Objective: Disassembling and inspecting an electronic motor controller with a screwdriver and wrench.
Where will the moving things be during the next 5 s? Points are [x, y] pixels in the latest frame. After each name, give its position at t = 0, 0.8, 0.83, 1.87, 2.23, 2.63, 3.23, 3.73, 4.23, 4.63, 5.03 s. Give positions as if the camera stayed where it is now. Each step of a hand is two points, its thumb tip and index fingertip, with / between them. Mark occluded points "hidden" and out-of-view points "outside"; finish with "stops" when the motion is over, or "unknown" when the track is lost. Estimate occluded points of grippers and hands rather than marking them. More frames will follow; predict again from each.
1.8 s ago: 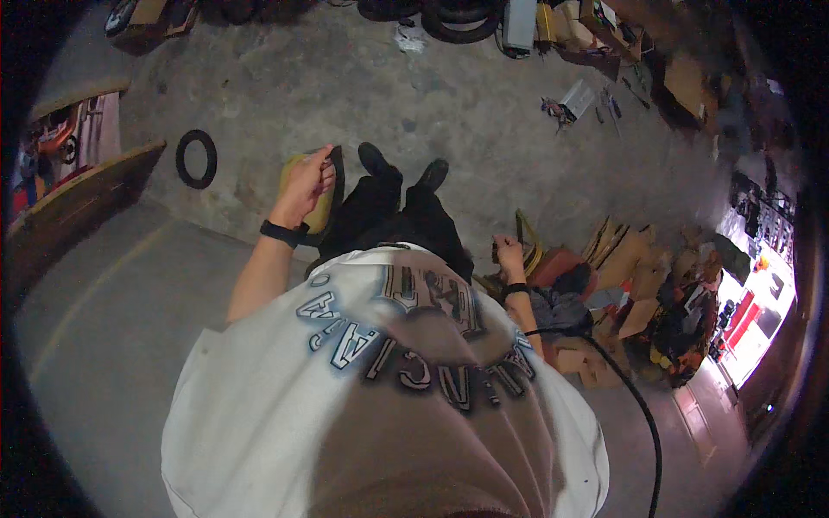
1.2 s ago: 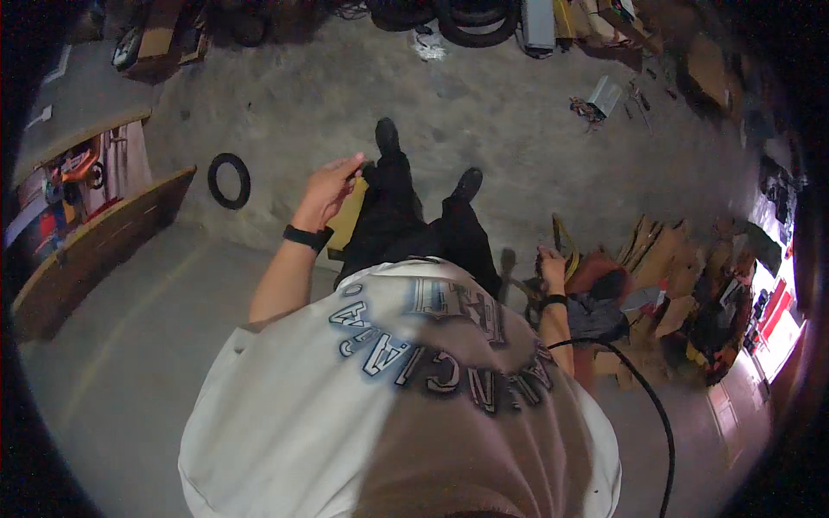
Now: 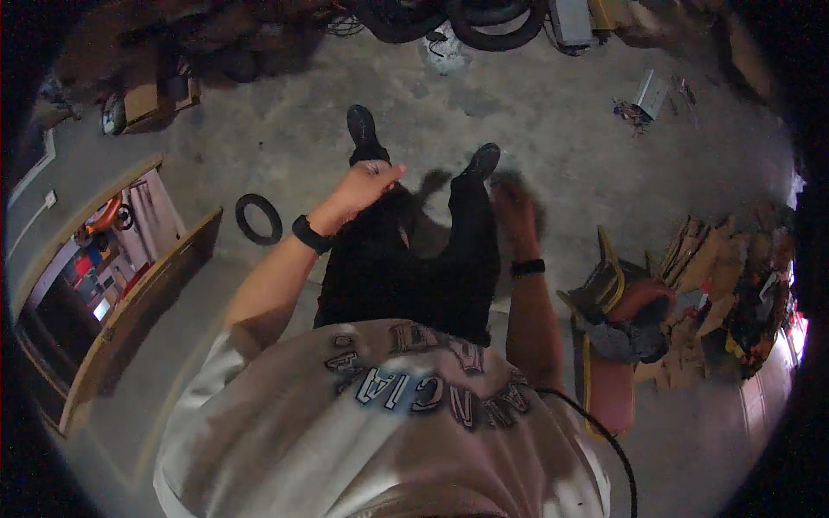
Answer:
left hand: [402, 166]/[386, 189] [430, 151]/[422, 150] [430, 153]/[423, 150] [430, 154]/[413, 160] [417, 158]/[408, 154] [405, 168]/[402, 162] [410, 185]/[410, 175] [402, 194]/[408, 182] [385, 202]/[398, 199] [371, 188]/[369, 189] [367, 186]/[361, 185]
right hand: [489, 191]/[492, 185] [457, 124]/[458, 123] [457, 124]/[458, 123] [451, 145]/[454, 129] [446, 150]/[450, 133] [440, 151]/[444, 133] [461, 133]/[471, 130] [470, 133]/[481, 131] [486, 117]/[493, 117] [482, 120]/[487, 121] [477, 114]/[484, 117]

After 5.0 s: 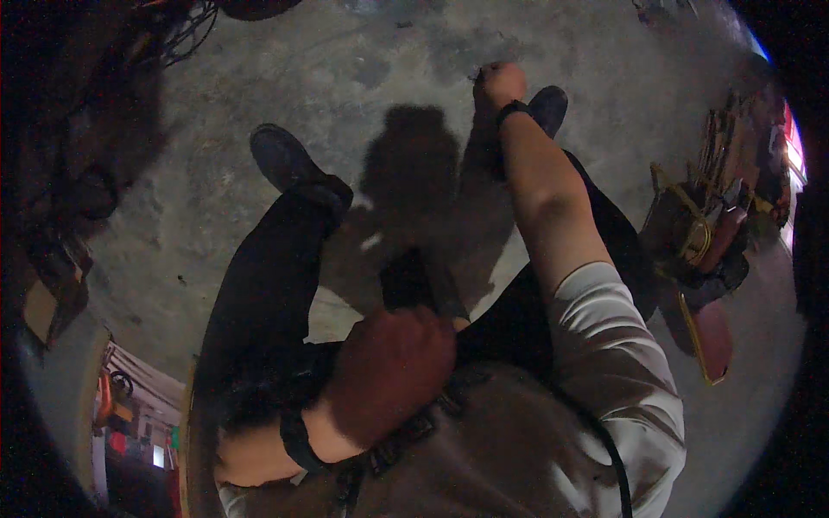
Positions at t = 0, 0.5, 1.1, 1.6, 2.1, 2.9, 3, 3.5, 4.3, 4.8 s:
small black switch unit with red-tipped cable: outside outside outside outside outside outside outside outside outside [480, 216]
left hand: [441, 341]/[424, 345] [428, 335]/[413, 339] [424, 342]/[419, 340] [431, 344]/[425, 340] [434, 350]/[431, 346] [447, 343]/[442, 342] [448, 347]/[443, 347] [446, 346]/[444, 340] [468, 297]/[466, 268] [384, 85]/[442, 141]
right hand: [482, 69]/[490, 71] [484, 71]/[487, 74] [474, 72]/[482, 71] [425, 32]/[425, 20] [413, 33]/[413, 25] [405, 43]/[411, 35] [407, 42]/[413, 36] [397, 17]/outside outside [651, 202]/[637, 136]

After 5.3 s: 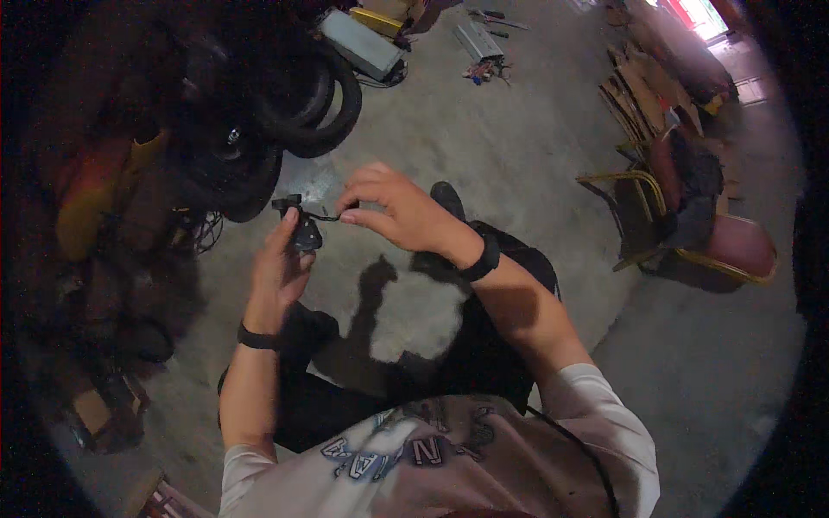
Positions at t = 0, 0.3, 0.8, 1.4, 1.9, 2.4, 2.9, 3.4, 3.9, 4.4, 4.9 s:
small black switch unit with red-tipped cable: [302, 224] [292, 211] [285, 212] [271, 223] [267, 214] [277, 202] [279, 199] [284, 203] [288, 203] [281, 203] [275, 202]
left hand: [285, 208]/[298, 221] [286, 200]/[288, 205] [276, 198]/[280, 200] [276, 199]/[269, 193] [271, 195]/[270, 187] [280, 189]/[279, 180] [295, 196]/[281, 182] [290, 211]/[281, 184] [287, 221]/[286, 189] [268, 229]/[283, 200] [265, 228]/[277, 200]
right hand: [346, 217]/[343, 207] [360, 211]/[360, 200] [365, 209]/[364, 209] [357, 203]/[356, 197] [347, 205]/[346, 193] [330, 205]/[327, 191] [335, 197]/[335, 185] [337, 195]/[336, 183] [337, 192]/[337, 183] [333, 185]/[331, 179] [332, 189]/[329, 177]

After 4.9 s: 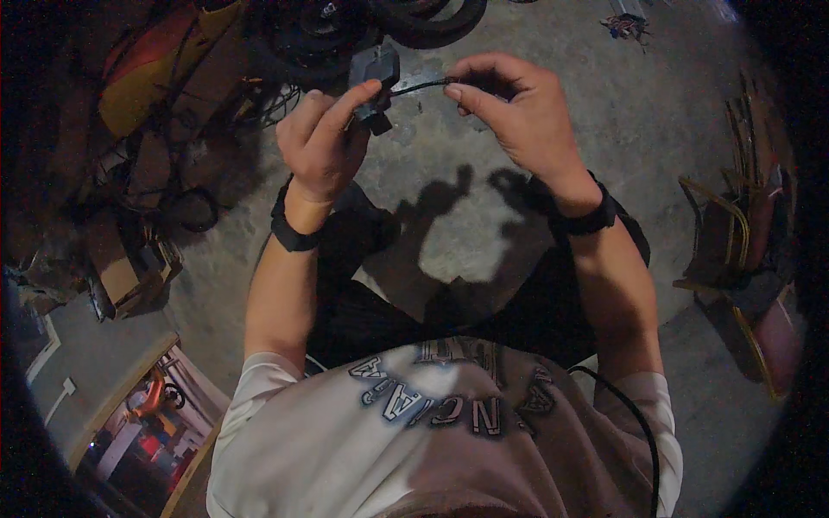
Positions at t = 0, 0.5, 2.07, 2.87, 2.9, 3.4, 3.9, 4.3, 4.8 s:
small black switch unit with red-tipped cable: [376, 85] [371, 83] [383, 83] [385, 86] [386, 86] [393, 88] [398, 89] [399, 97] [406, 93]
left hand: [350, 114]/[376, 84] [369, 94]/[366, 64] [378, 60]/[376, 72] [376, 60]/[377, 74] [376, 61]/[378, 74] [384, 57]/[384, 71] [391, 56]/[392, 70] [393, 63]/[398, 75] [394, 66]/[396, 78]
right hand: [454, 92]/[453, 76] [453, 90]/[455, 77] [456, 78]/[455, 71] [457, 83]/[456, 69] [458, 82]/[456, 69] [458, 70]/[455, 68] [440, 76]/[439, 64] [439, 80]/[436, 69] [445, 63]/[440, 60]

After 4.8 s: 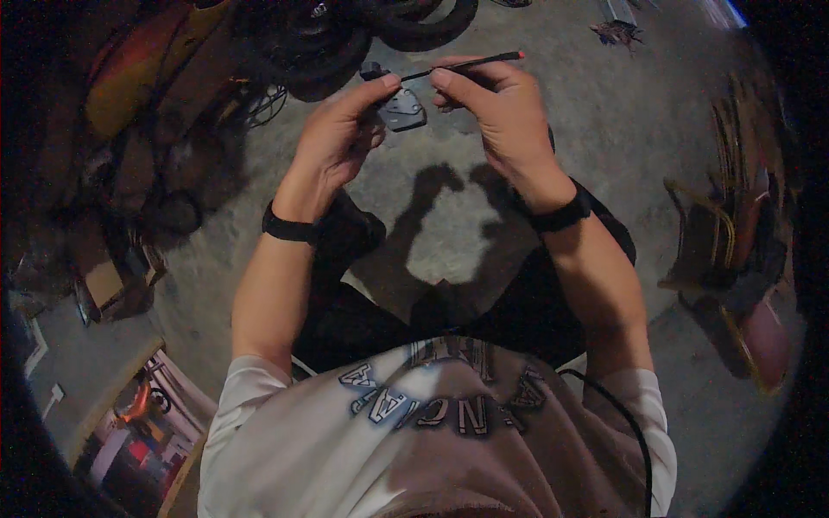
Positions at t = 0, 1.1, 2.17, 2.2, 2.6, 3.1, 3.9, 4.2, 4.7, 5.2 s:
small black switch unit with red-tipped cable: [399, 102] [391, 101] [397, 106] [395, 105] [395, 106] [389, 102] [399, 103] [417, 114] [427, 120] [412, 128]
left hand: [387, 74]/[389, 87] [403, 110]/[392, 89] [412, 116]/[397, 90] [411, 116]/[397, 90] [408, 113]/[396, 86] [402, 115]/[388, 88] [409, 113]/[392, 85] [422, 132]/[397, 104] [433, 138]/[424, 101] [427, 136]/[423, 126]
right hand: [440, 74]/[434, 69] [448, 94]/[444, 95] [455, 94]/[454, 106] [454, 93]/[454, 106] [453, 92]/[456, 107] [445, 94]/[448, 101] [451, 95]/[458, 110] [444, 99]/[451, 105] [436, 129]/[444, 120] [428, 129]/[449, 125]

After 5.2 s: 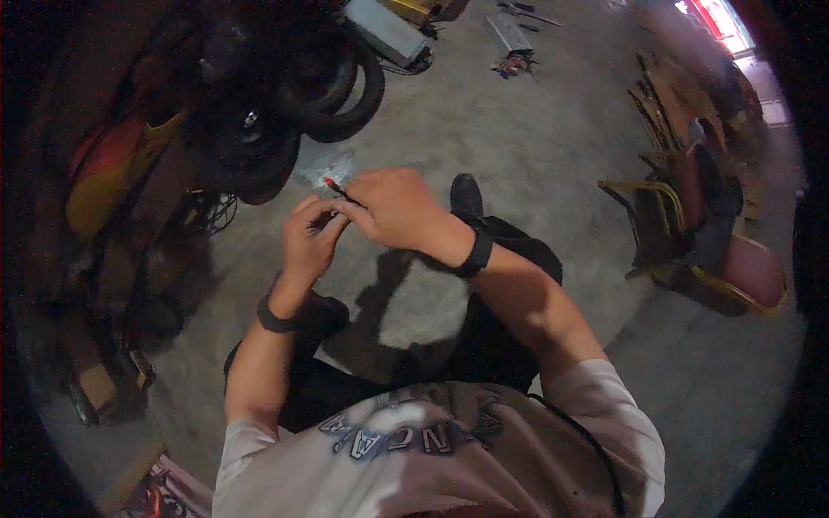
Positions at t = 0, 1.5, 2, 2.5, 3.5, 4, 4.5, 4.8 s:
small black switch unit with red-tipped cable: [330, 211] [328, 233] [338, 240] [369, 188] [499, 40] [467, 29] stops
left hand: [346, 214]/[341, 207] [335, 237]/[337, 231] [346, 255]/[341, 246] [369, 202]/[367, 184] outside [355, 2]/[359, 7] [328, 8]/[315, 12] [333, 9]/[323, 18]
right hand: [339, 208]/[357, 201] [329, 234]/[333, 224] [344, 243]/[339, 230] [374, 188]/[373, 187] [510, 40]/[514, 39] [481, 33]/[485, 34] [481, 21]/[484, 24] [481, 19]/[483, 20]

